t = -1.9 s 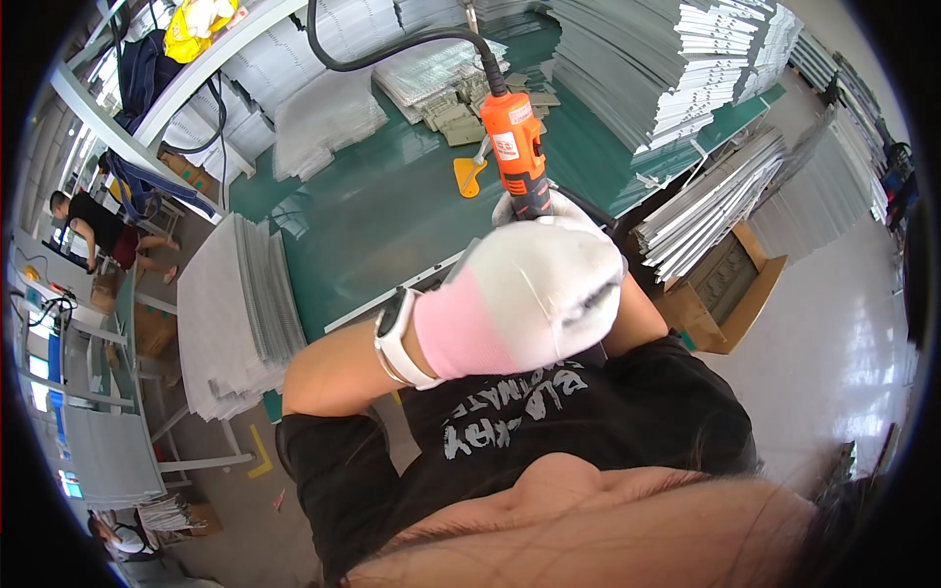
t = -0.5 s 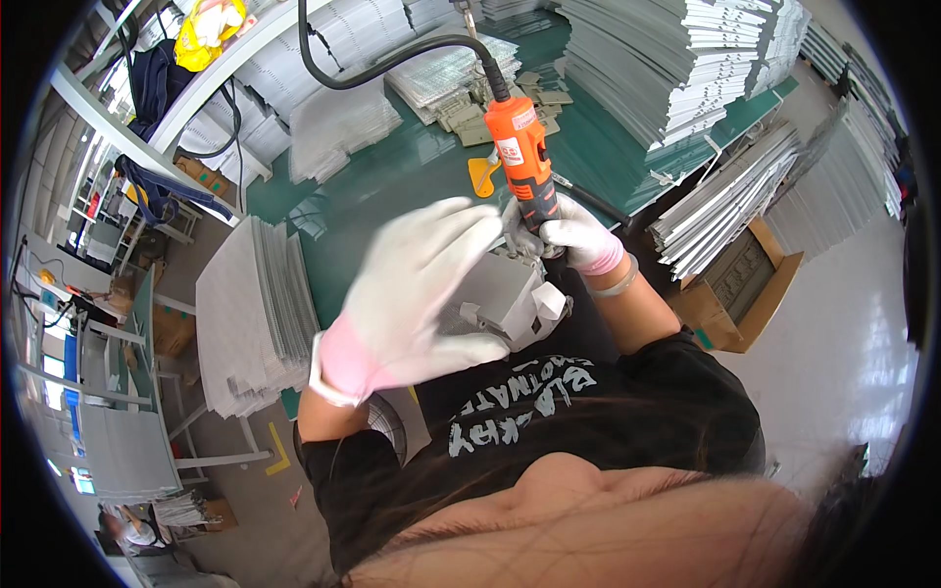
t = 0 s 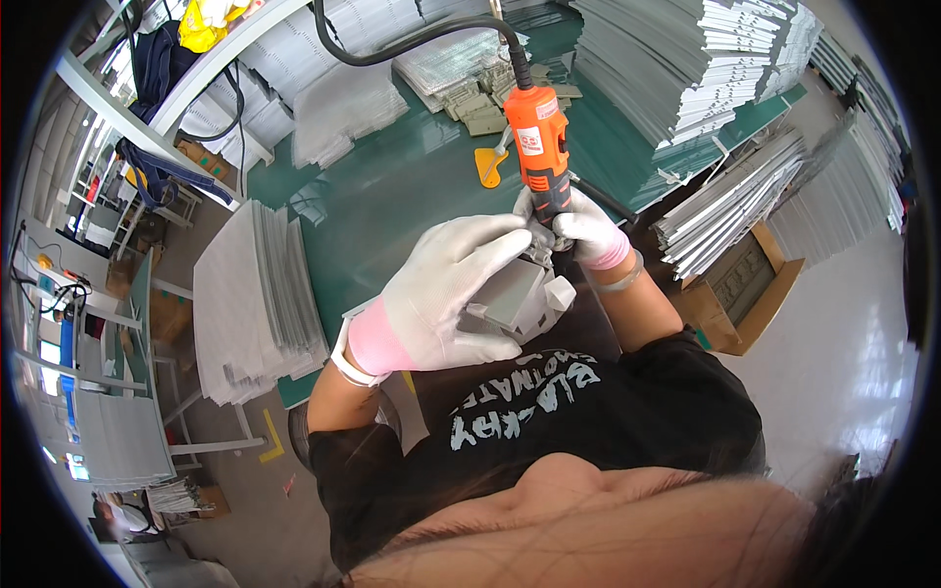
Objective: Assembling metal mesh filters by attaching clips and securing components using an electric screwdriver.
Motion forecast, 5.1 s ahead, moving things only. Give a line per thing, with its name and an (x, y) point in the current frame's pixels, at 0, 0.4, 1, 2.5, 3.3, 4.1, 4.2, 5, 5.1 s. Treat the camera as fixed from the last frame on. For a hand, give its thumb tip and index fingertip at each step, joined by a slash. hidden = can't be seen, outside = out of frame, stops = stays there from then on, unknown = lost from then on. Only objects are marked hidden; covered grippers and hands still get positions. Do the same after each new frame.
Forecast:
orange electric screwdriver with grey screw feeder: (543, 159) (543, 160) (554, 170) (584, 191) (578, 185) (588, 170) (591, 168) (598, 184) (590, 185)
left hand: (516, 342)/(536, 241) (508, 335)/(528, 235) (458, 343)/(469, 293) (553, 315)/(587, 287) (551, 299)/(579, 279) (589, 277)/(607, 239) (593, 276)/(611, 237) (612, 287)/(619, 236) (608, 290)/(616, 234)
right hand: (562, 223)/(516, 220) (555, 228)/(515, 224) (574, 229)/(522, 226) (606, 256)/(549, 251) (597, 249)/(547, 239) (677, 279)/(672, 211) (669, 294)/(671, 216) (627, 292)/(628, 234) (621, 287)/(620, 221)

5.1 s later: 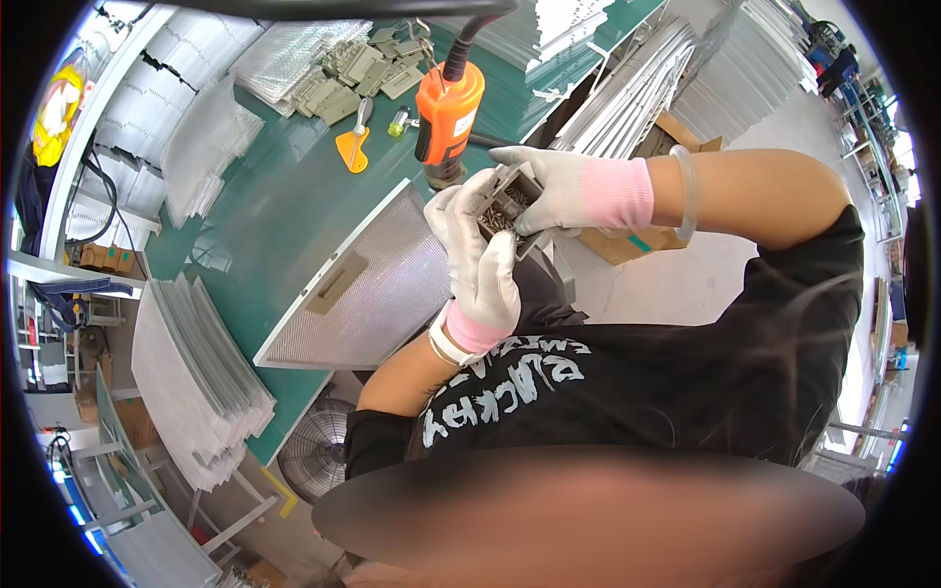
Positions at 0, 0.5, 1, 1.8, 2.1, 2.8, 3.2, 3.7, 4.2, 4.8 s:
orange electric screwdriver with grey screw feeder: (447, 132) (427, 143) (428, 137) (405, 148) (371, 164) (339, 172) (353, 165) (351, 168) (353, 167) (369, 170)
grey-handled manual screwdriver: (363, 113) (363, 113) (363, 113) (363, 113) (381, 99) (454, 50) (538, 185) (529, 248) (536, 239) (442, 155)
left hand: (502, 240)/(490, 175) (476, 197)/(375, 131) (485, 210)/(480, 179) (515, 248)/(473, 182) (456, 274)/(427, 187) (419, 274)/(448, 230) (475, 268)/(443, 209) (479, 266)/(433, 208) (476, 265)/(425, 204) (484, 265)/(436, 211)
right hand: (520, 229)/(500, 157) (514, 231)/(483, 167) (509, 231)/(476, 171) (514, 209)/(491, 162) (433, 104)/(404, 85) (468, 70)/(471, 43) (589, 225)/(574, 181) (559, 303)/(557, 248) (574, 295)/(563, 236) (430, 84)/(422, 78)

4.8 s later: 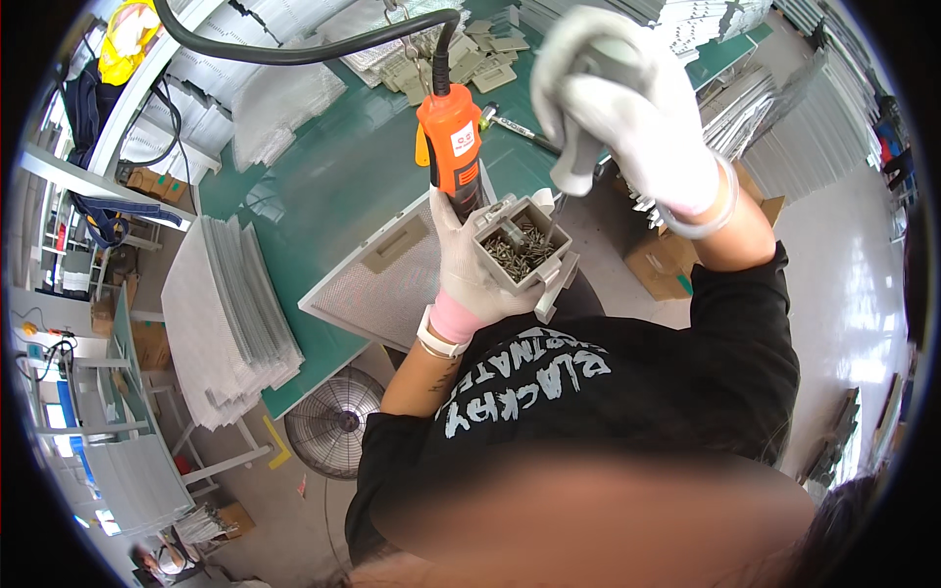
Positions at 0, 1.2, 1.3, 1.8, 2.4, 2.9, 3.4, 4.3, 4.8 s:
grey-handled manual screwdriver: (576, 165) (580, 283) (580, 255) (603, 254) (591, 215) (570, 274) (594, 285) (581, 273) (582, 205)
left hand: (549, 272)/(514, 210) (554, 270)/(527, 211) (555, 272)/(529, 206) (551, 286)/(535, 226) (560, 291)/(546, 234) (549, 274)/(518, 214) (551, 282)/(520, 213) (546, 284)/(515, 219) (551, 296)/(516, 219)
right hand: (558, 91)/(548, 83) (607, 364)/(609, 322) (585, 299)/(585, 269) (625, 289)/(637, 262) (597, 185)/(621, 170) (581, 327)/(594, 300) (631, 342)/(642, 319) (616, 320)/(626, 300) (587, 158)/(582, 145)

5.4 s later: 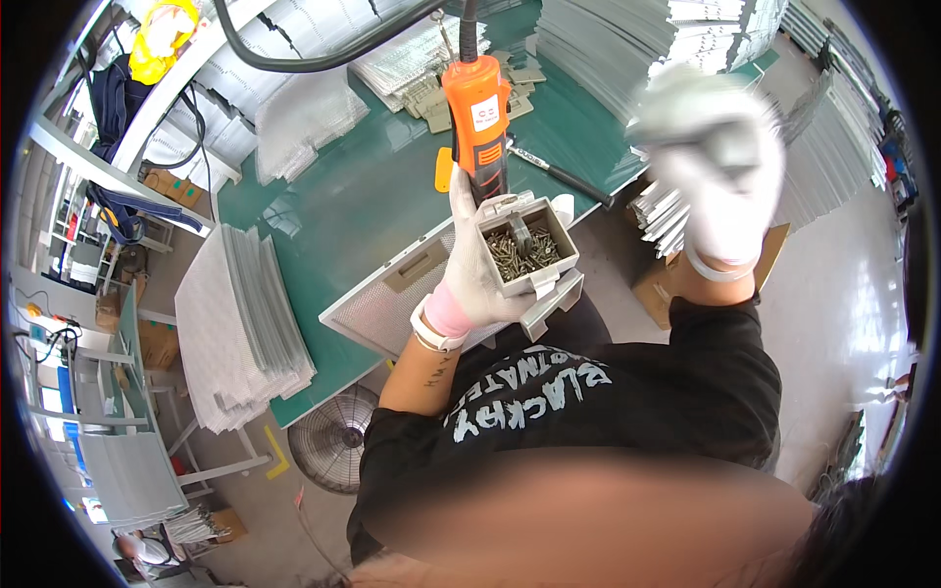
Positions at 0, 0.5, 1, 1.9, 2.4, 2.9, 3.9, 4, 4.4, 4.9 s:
orange electric screwdriver with grey screw feeder: (482, 140) (474, 106) (473, 95) (488, 117) (491, 115) (488, 132) (482, 155) (472, 159) (453, 175) (445, 171)
grey-handled manual screwdriver: (706, 144) (559, 213) (562, 214) (621, 290) (624, 283) (670, 225) (629, 264) (617, 288) hidden hidden
left hand: (565, 296)/(527, 179) (549, 287)/(493, 143) (516, 284)/(522, 170) (552, 294)/(535, 187) (556, 290)/(538, 184) (541, 321)/(526, 214) (535, 332)/(520, 229) (522, 335)/(511, 230) (459, 379)/(494, 258) (460, 350)/(480, 242)
right hand: (658, 157)/(670, 130) (555, 275)/(506, 197) (552, 292)/(507, 196) (594, 318)/(597, 280) (598, 302)/(597, 270) (629, 244)/(635, 224) (592, 287)/(595, 266) (582, 307)/(583, 290) (533, 322)/(528, 314) (510, 330)/(513, 331)

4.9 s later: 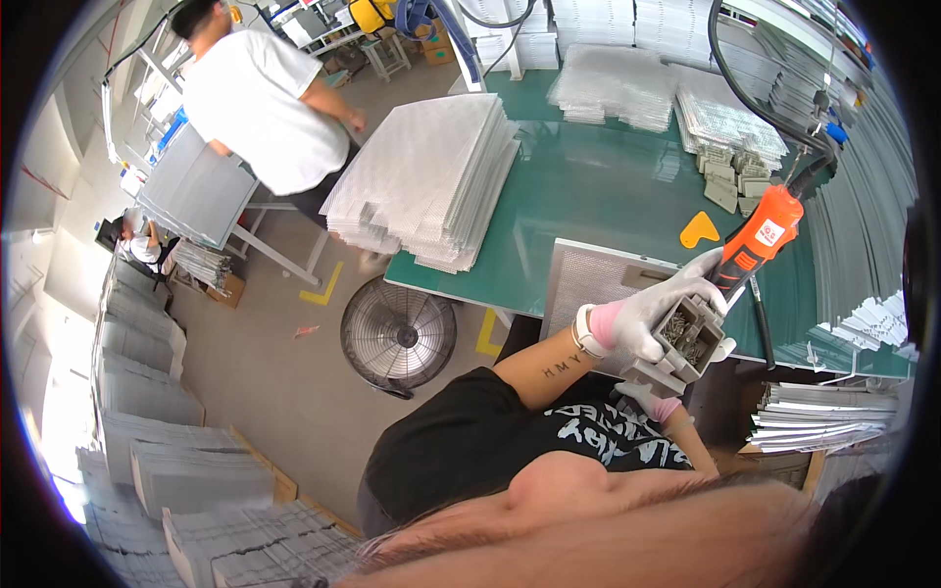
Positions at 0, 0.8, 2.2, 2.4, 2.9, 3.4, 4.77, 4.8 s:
orange electric screwdriver with grey screw feeder: (756, 245) (765, 293) (739, 329) (747, 310) (756, 274) (752, 265) stops
grey-handled manual screwdriver: hidden hidden hidden (743, 479) (830, 427) (858, 423) (843, 421) (841, 433)
left hand: (654, 370)/(721, 312) (697, 423)/(734, 358) (701, 444)/(737, 390) (702, 440)/(737, 359) (698, 412)/(729, 319) (693, 410)/(727, 315) (703, 404)/(730, 316) (703, 403)/(732, 317)
right hand: (619, 387)/(616, 389) (738, 388)/(716, 361) (702, 435)/(712, 409) (708, 423)/(720, 414) (811, 430)/(819, 384) (850, 431)/(887, 346) (803, 431)/(870, 406) (798, 439)/(862, 428)

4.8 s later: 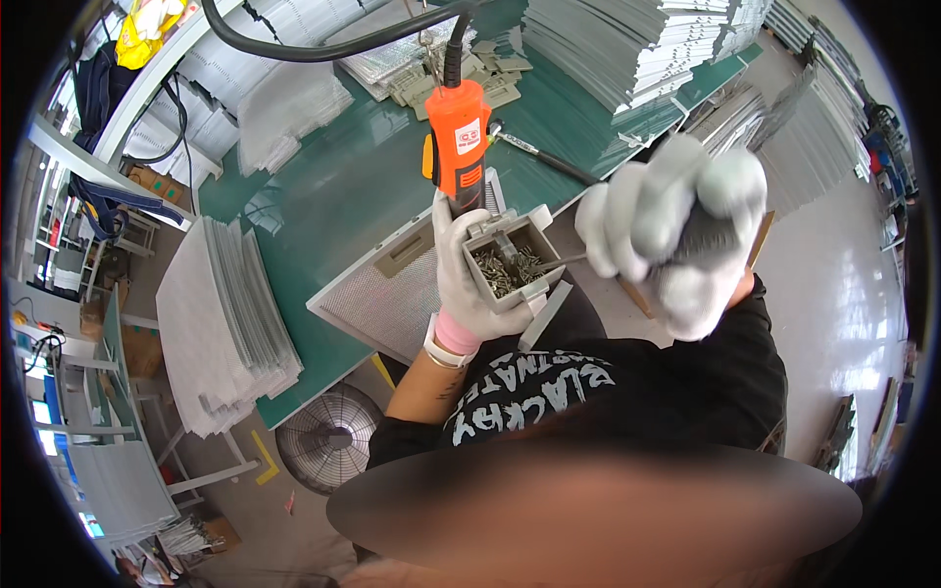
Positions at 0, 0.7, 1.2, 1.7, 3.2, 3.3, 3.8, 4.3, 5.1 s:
grey-handled manual screwdriver: (688, 238) (650, 139) (629, 296) (601, 275) (596, 297) (593, 314) (596, 319) (601, 251) (579, 270)
left hand: (546, 293)/(488, 214) (550, 305)/(488, 215) (553, 285)/(485, 210) (554, 293)/(491, 210) (556, 295)/(495, 220) (558, 294)/(503, 219) stops
right hand: (638, 282)/(712, 219) (625, 182)/(636, 53) (627, 361)/(650, 345) (676, 356)/(723, 320) (669, 394)/(711, 370) (643, 404)/(676, 405) (663, 415)/(680, 404) (730, 208)/(710, 133) (693, 339)/(718, 276)

